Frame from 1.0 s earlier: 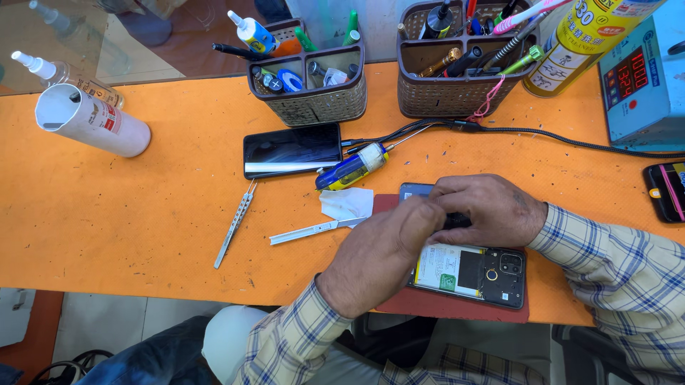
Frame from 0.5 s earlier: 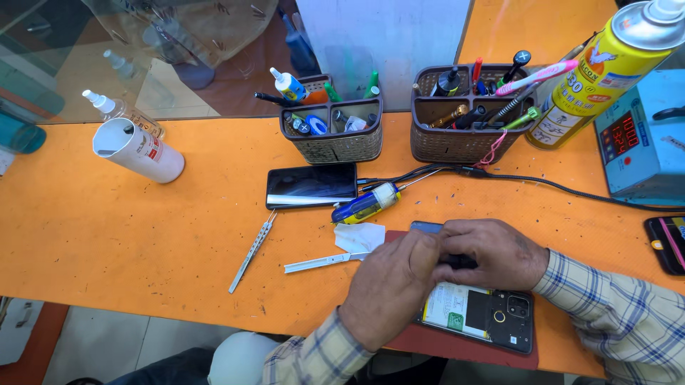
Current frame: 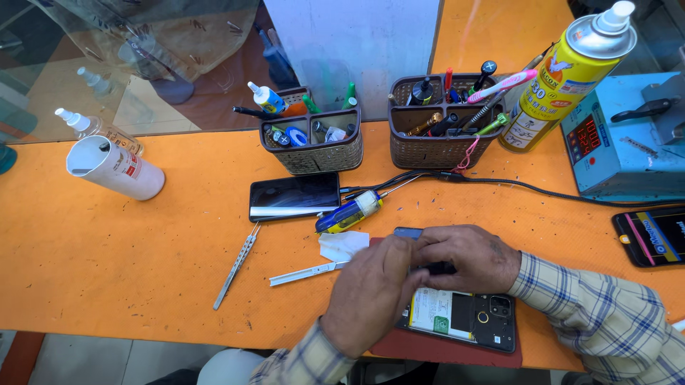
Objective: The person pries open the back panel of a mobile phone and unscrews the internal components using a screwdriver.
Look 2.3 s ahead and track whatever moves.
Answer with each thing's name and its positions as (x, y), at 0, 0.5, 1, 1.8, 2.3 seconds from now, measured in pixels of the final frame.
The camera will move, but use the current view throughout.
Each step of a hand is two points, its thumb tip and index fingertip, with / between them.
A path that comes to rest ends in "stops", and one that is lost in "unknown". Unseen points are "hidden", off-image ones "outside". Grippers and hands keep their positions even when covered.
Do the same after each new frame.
left hand: (421, 280)/(415, 251) (421, 279)/(414, 249) (420, 282)/(416, 244) (409, 269)/(391, 234) (412, 270)/(396, 234)
right hand: (425, 286)/(415, 264) (419, 286)/(415, 269) (419, 285)/(412, 270) (432, 260)/(432, 251) (439, 258)/(434, 248)

